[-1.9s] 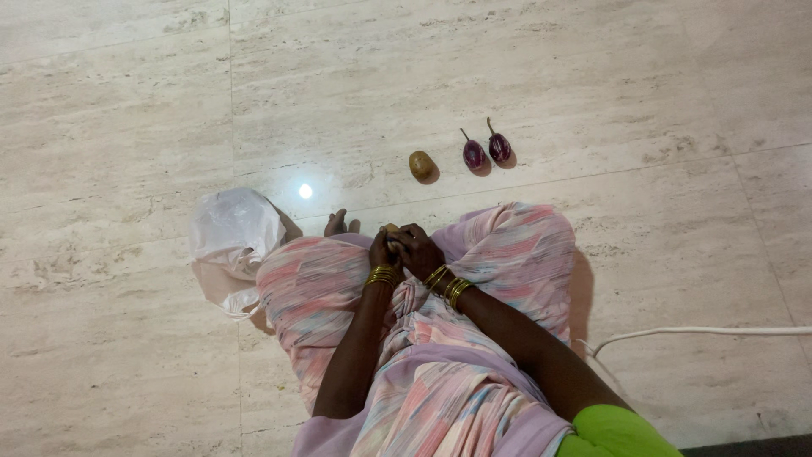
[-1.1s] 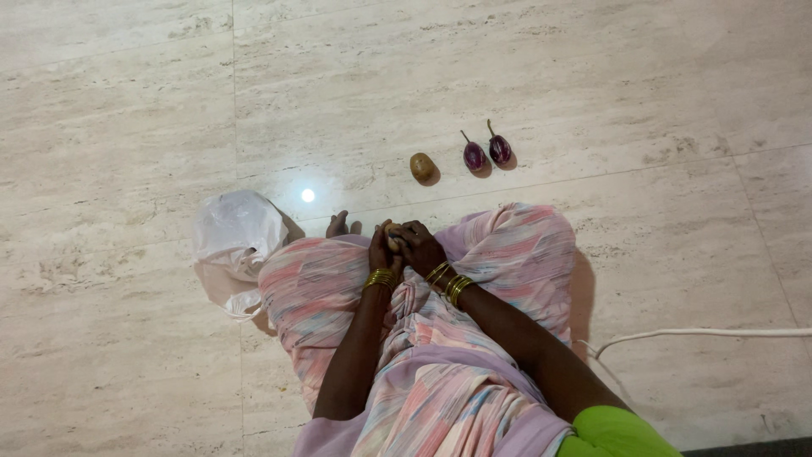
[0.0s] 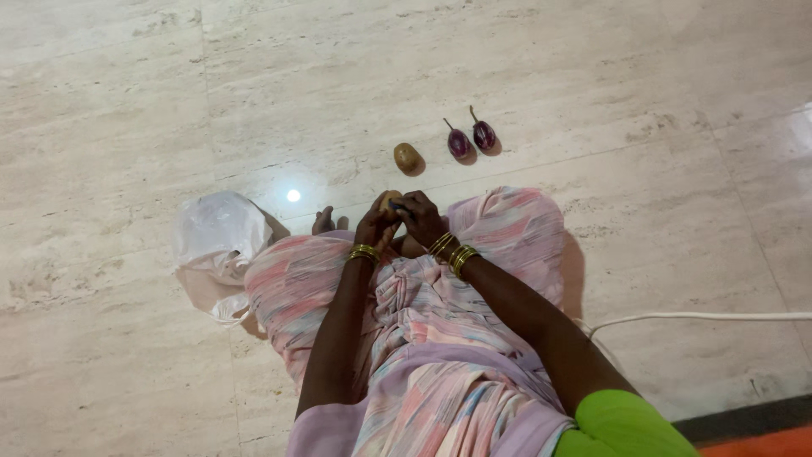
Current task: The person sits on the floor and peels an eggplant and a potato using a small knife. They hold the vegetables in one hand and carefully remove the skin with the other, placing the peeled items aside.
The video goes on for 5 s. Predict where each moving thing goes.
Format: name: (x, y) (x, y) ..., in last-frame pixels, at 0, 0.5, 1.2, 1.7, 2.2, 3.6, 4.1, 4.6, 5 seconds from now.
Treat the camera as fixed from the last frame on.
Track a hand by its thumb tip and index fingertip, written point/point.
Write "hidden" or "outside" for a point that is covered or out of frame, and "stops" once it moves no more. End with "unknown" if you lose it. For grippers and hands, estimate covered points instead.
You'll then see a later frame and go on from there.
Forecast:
brown potato: (390, 203) (385, 201) (385, 217) (376, 213) stops
left hand: (383, 209)/(387, 192) (377, 202)/(381, 189) (375, 204)/(386, 200) (362, 196)/(376, 197) (368, 195)/(389, 202) (362, 197)/(373, 199) (368, 197)/(381, 197) (363, 194)/(380, 203) (368, 198)/(378, 201)
right hand: (399, 211)/(395, 199) (393, 213)/(387, 204) (396, 219)/(386, 207) (389, 230)/(383, 218) (396, 215)/(389, 205) (392, 216)/(386, 208) (393, 229)/(382, 213) (390, 226)/(382, 216) (394, 214)/(389, 204)

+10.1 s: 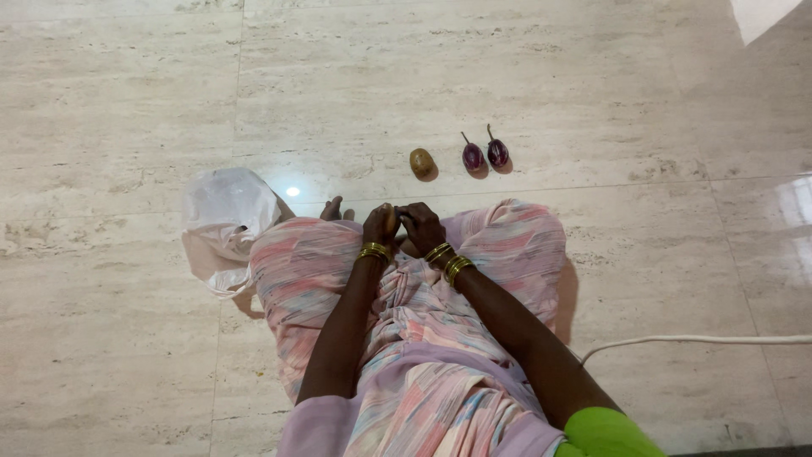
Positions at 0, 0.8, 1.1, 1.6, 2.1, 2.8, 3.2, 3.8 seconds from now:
brown potato: (391, 220) (386, 222) (391, 229) (383, 225) (294, 190) (253, 241) (244, 265) (198, 235)
small dark peeling knife: (400, 212) (395, 222) (406, 217) (426, 207) (449, 196) (487, 182) (508, 173) hidden
left hand: (388, 209)/(390, 205) (378, 201)/(390, 205) (386, 206)/(399, 215) (374, 201)/(386, 206) (276, 167)/(301, 164) (240, 229)/(266, 227) (258, 275)/(270, 265) (217, 227)/(201, 223)
right hand: (402, 217)/(399, 209) (398, 229)/(394, 218) (401, 228)/(394, 215) (392, 228)/(386, 215) (455, 198)/(444, 186) (478, 194)/(484, 188) (489, 190)/(500, 182) (417, 243)/(421, 229)

